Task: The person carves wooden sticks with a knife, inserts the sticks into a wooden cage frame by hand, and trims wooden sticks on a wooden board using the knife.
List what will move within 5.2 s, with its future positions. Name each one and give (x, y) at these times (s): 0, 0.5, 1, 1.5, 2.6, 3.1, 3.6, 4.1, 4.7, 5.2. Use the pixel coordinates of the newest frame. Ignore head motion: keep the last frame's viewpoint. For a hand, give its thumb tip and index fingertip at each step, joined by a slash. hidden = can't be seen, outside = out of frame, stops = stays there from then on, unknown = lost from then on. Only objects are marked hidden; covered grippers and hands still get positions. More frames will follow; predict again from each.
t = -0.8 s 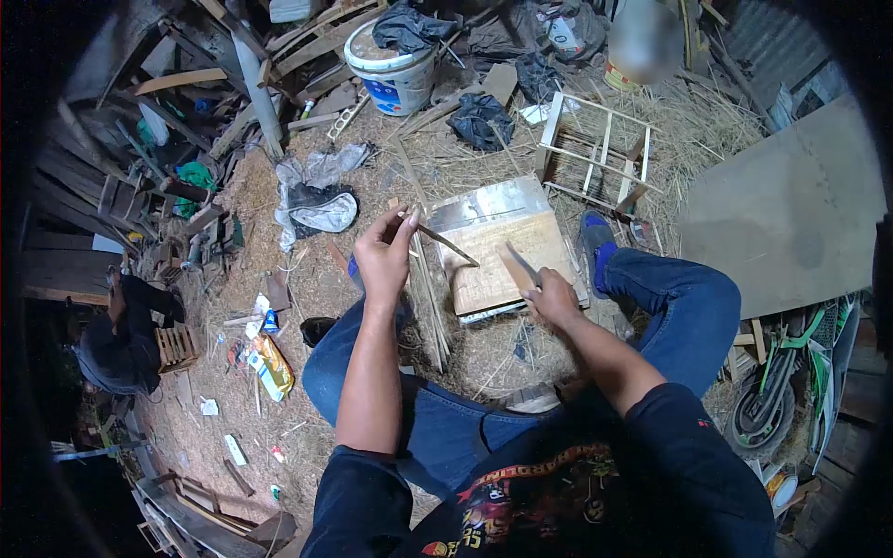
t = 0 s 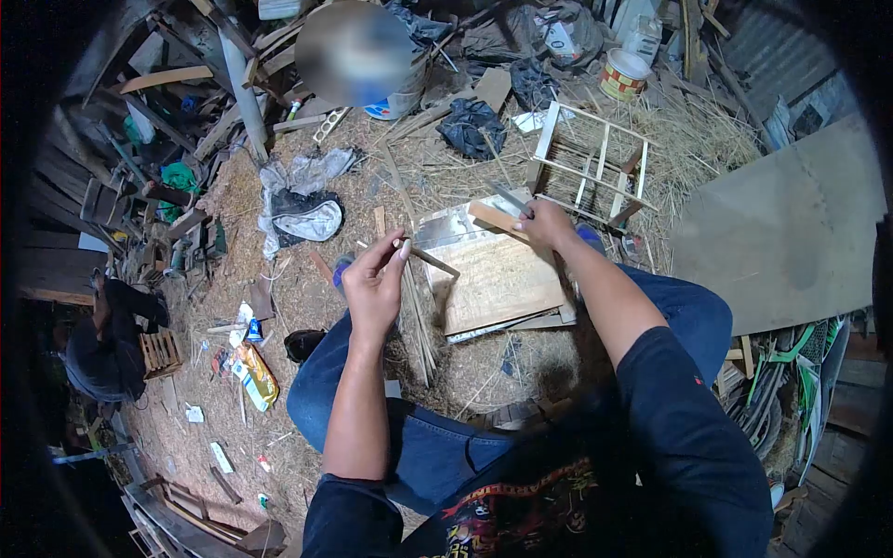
knife with dark handle: (513, 202) (553, 254) (550, 231) (486, 216) (458, 228) (449, 226) (446, 224) (447, 226) stops
thin wooden stick: (428, 258) (439, 261) (444, 271) (455, 269) (467, 264) (468, 264) (468, 265) (468, 267) (477, 271) (478, 273)
flat rectangular wooden block: (498, 220) (537, 272) (546, 276) hidden hidden hidden hidden hidden hidden hidden
left hand: (403, 249)/(398, 231) (421, 255)/(417, 242) (421, 261)/(418, 249) (444, 252)/(433, 246) (461, 245)/(451, 242) (465, 246)/(458, 240) (465, 248)/(456, 242) (464, 247)/(455, 240) (475, 254)/(468, 247) (477, 254)/(470, 247)
right hand: (518, 226)/(527, 220) (541, 278)/(552, 280) (547, 257)/(547, 259) (512, 257)/(507, 228) (501, 274)/(479, 231) (504, 274)/(480, 235) (501, 274)/(477, 233) (504, 275)/(477, 236) (505, 266)/(476, 233) (511, 267)/(481, 233)

